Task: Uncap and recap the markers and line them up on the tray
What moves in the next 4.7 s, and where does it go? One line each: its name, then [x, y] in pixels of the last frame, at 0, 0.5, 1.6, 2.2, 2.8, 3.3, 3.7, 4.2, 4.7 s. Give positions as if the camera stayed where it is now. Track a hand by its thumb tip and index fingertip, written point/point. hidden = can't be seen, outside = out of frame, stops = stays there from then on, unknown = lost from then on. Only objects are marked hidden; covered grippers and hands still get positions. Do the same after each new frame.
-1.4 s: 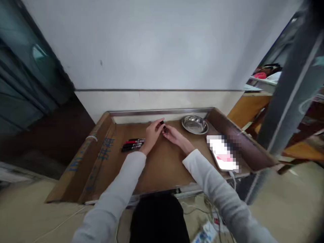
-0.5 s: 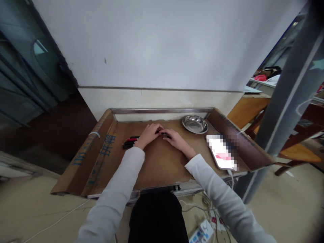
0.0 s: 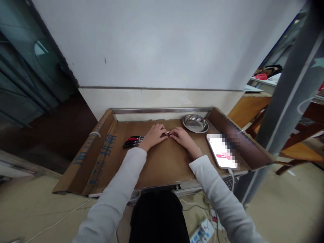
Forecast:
black marker: [134, 141] [134, 141] [147, 129] [160, 120] [166, 139] [164, 135] [165, 135] [166, 136] [162, 134]
black marker cap: hidden hidden hidden [168, 131] [172, 130] [169, 150] [172, 150] [170, 140] [168, 135]
left hand: [167, 137]/[166, 136] [163, 133]/[162, 131] [146, 130]/[146, 130] [159, 115]/[158, 112] [167, 141]/[164, 141] [162, 141]/[164, 139] [174, 146]/[175, 144] [164, 143]/[164, 140] [163, 142]/[163, 141]
right hand: [171, 136]/[170, 135] [170, 132]/[169, 131] [165, 127]/[161, 126] [168, 126]/[164, 125] [173, 130]/[171, 126] [170, 141]/[166, 135] [174, 153]/[173, 149] [175, 140]/[174, 139] [169, 136]/[168, 136]

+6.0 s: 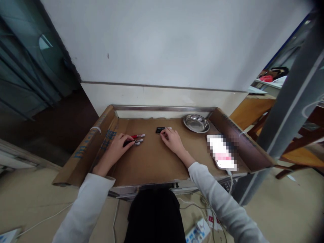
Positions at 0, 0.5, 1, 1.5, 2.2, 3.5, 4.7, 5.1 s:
black marker: [134, 141] [137, 138] [158, 130] [159, 122] [162, 137] [166, 133] stops
black marker: [132, 144] [132, 144] [132, 144] [132, 144] [132, 144] [133, 148] [163, 147] [162, 139]
black marker cap: hidden hidden hidden [167, 132] [169, 139] hidden hidden hidden
left hand: [134, 142]/[134, 141] [137, 139]/[135, 139] [162, 131]/[162, 127] [155, 115]/[155, 111] [163, 138]/[161, 138] [135, 149]/[134, 147] [158, 145]/[157, 142] [160, 140]/[161, 137]
right hand: [163, 135]/[161, 135] [161, 134]/[158, 134] [164, 130]/[161, 130] [168, 129]/[165, 127] [166, 141]/[162, 136] [171, 136]/[172, 132] [177, 139]/[175, 135] [167, 146]/[164, 141]

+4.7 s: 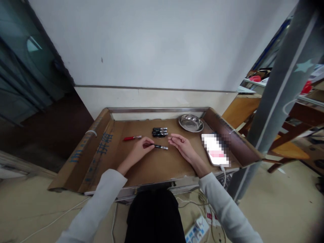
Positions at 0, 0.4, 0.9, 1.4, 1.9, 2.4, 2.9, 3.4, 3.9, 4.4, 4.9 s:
black marker: [158, 146] [157, 139] [162, 136] stops
red marker: [132, 138] [132, 138] [132, 138] [132, 138] [141, 143] [160, 138] [160, 145] [160, 142] [161, 141] stops
left hand: [155, 145]/[153, 143] [156, 141]/[157, 137] [159, 140]/[160, 140] [155, 137]/[155, 135] [139, 145]/[139, 144] [160, 133]/[161, 131] [155, 143]/[154, 143] [157, 144]/[158, 144] [161, 146]/[161, 145] [140, 137]/[141, 134] [140, 137]/[141, 135]
right hand: [173, 139]/[170, 135] [163, 146]/[160, 141] [169, 140]/[169, 139] [168, 138]/[168, 136] [162, 139]/[158, 137] [162, 139]/[160, 139] [169, 143]/[166, 141] [166, 149]/[161, 144] [166, 145]/[165, 144] [179, 140]/[177, 137] [179, 140]/[178, 138]

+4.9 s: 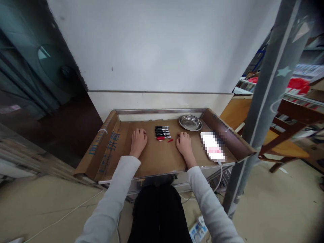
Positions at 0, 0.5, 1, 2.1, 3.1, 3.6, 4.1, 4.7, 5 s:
red marker: [164, 138] [163, 139] [164, 137] [163, 136] [161, 132] [159, 129] [147, 133] [142, 136] [142, 136]
red marker cap: [170, 140] [170, 140] [171, 138] hidden [172, 129] hidden hidden hidden hidden
left hand: [144, 135]/[145, 134] [159, 141]/[161, 140] [162, 144]/[162, 143] [164, 134]/[164, 132] [163, 134]/[163, 132] [160, 131]/[160, 128] [147, 132]/[146, 128] [159, 138]/[159, 139] [158, 138]/[159, 137]
right hand: [180, 138]/[179, 136] [177, 140]/[173, 139] [172, 139]/[171, 138] [167, 135]/[163, 133] [173, 130]/[170, 128] [164, 138]/[166, 123] [171, 137]/[168, 136] [166, 138]/[165, 138] [168, 136]/[167, 136]

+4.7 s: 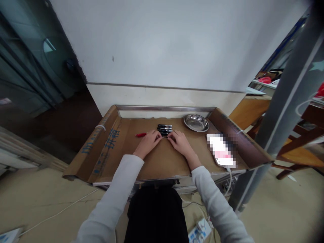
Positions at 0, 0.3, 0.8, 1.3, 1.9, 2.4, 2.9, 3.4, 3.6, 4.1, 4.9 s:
black marker: [165, 134] [165, 134] [164, 134] [165, 133] [164, 133] [163, 135] [164, 138] [163, 142] [161, 135] [146, 137] [139, 138]
left hand: [161, 138]/[161, 138] [160, 137]/[161, 137] [161, 137]/[162, 137] [163, 132]/[161, 131] [163, 130]/[161, 131] [166, 137]/[165, 138] [168, 140]/[170, 135] [169, 142]/[167, 140] [166, 136]/[165, 134] [155, 136]/[153, 136] [158, 136]/[160, 133]
right hand: [169, 138]/[168, 138] [171, 136]/[170, 135] [170, 137]/[168, 135] [171, 135]/[169, 132] [171, 134]/[169, 132] [169, 137]/[166, 136] [178, 131]/[176, 130] [178, 132]/[175, 131] [173, 134]/[170, 133] [171, 137]/[166, 129] [170, 137]/[169, 134]

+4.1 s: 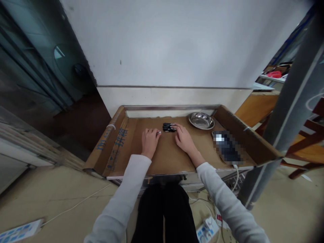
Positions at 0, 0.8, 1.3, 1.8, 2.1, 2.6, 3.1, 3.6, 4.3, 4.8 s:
black marker: [169, 130] [169, 130] [169, 130] [169, 130] [172, 130] [172, 133] [169, 138] [161, 135] [149, 134] [149, 134]
black marker: [154, 134] [148, 136] stops
left hand: [161, 134]/[160, 134] [164, 134]/[166, 131] [169, 134]/[169, 133] [168, 132]/[170, 132] [170, 133]/[172, 133] [173, 136]/[175, 127] [174, 139]/[173, 136] [166, 135]/[164, 134] [166, 135]/[169, 132] [167, 131]/[169, 129]
right hand: [177, 135]/[171, 127] [176, 134]/[174, 132] [175, 134]/[175, 133] [176, 133]/[175, 132] [175, 133]/[174, 133] [176, 135]/[174, 133] [179, 138]/[177, 137] [174, 141]/[172, 128] [177, 131]/[174, 127] [176, 131]/[176, 130]

